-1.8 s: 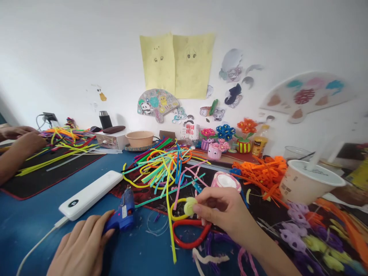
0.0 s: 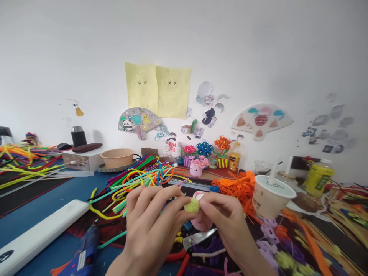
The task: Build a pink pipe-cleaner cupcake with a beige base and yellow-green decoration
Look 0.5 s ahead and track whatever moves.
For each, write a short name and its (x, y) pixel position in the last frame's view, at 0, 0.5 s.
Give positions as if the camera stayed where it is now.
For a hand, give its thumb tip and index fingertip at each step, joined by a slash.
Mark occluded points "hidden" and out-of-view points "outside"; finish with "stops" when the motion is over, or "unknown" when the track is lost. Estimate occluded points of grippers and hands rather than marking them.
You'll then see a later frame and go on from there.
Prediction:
yellow-green pipe-cleaner decoration: (192, 205) (209, 182)
left hand: (193, 206)/(189, 202) (209, 182)/(207, 178)
right hand: (198, 203)/(197, 218) (215, 180)/(212, 196)

